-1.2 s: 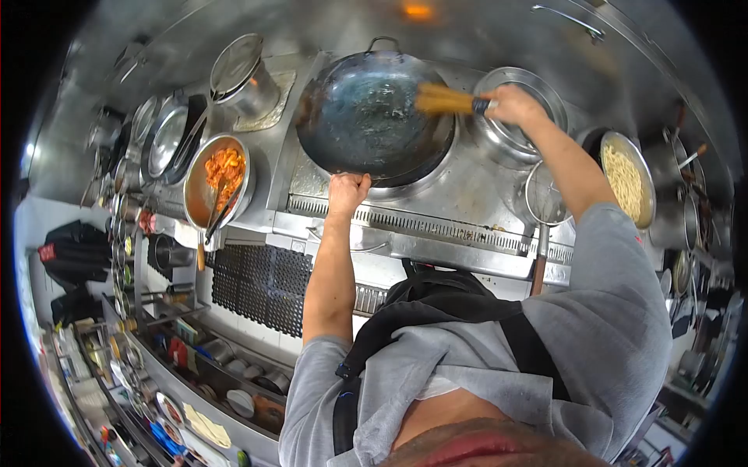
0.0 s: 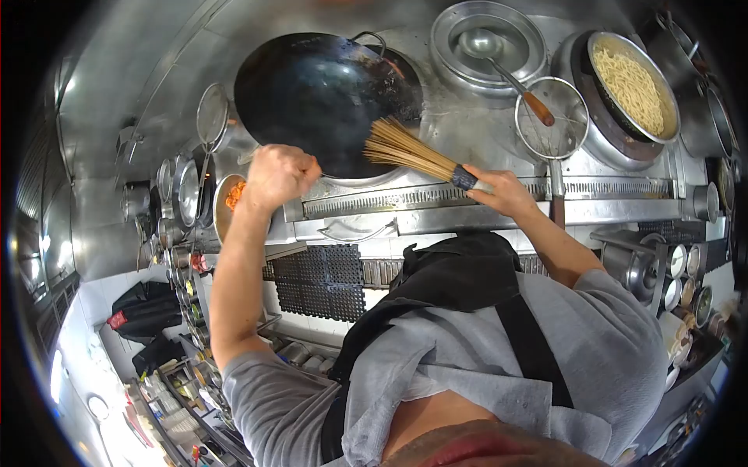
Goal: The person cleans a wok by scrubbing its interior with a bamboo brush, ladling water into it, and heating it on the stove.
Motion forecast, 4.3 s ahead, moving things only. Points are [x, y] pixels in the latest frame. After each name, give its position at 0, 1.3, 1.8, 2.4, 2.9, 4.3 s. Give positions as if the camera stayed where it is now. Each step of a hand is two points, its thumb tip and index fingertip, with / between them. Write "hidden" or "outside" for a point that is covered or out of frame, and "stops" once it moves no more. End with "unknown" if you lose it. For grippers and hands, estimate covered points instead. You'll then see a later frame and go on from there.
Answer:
large black wok: [327, 103] [344, 114] [342, 105] [356, 109] stops
bamboo wok brush: [425, 158] [467, 173] [466, 181] stops
left hand: [313, 159]/[302, 173] [328, 185]/[324, 197] [335, 136]/[331, 138] outside outside [384, 312]/[384, 311]
right hand: [472, 196]/[467, 166] [464, 218]/[478, 194] [496, 237]/[504, 227] [564, 176]/[562, 171] [519, 84]/[510, 89] [515, 102]/[519, 98]

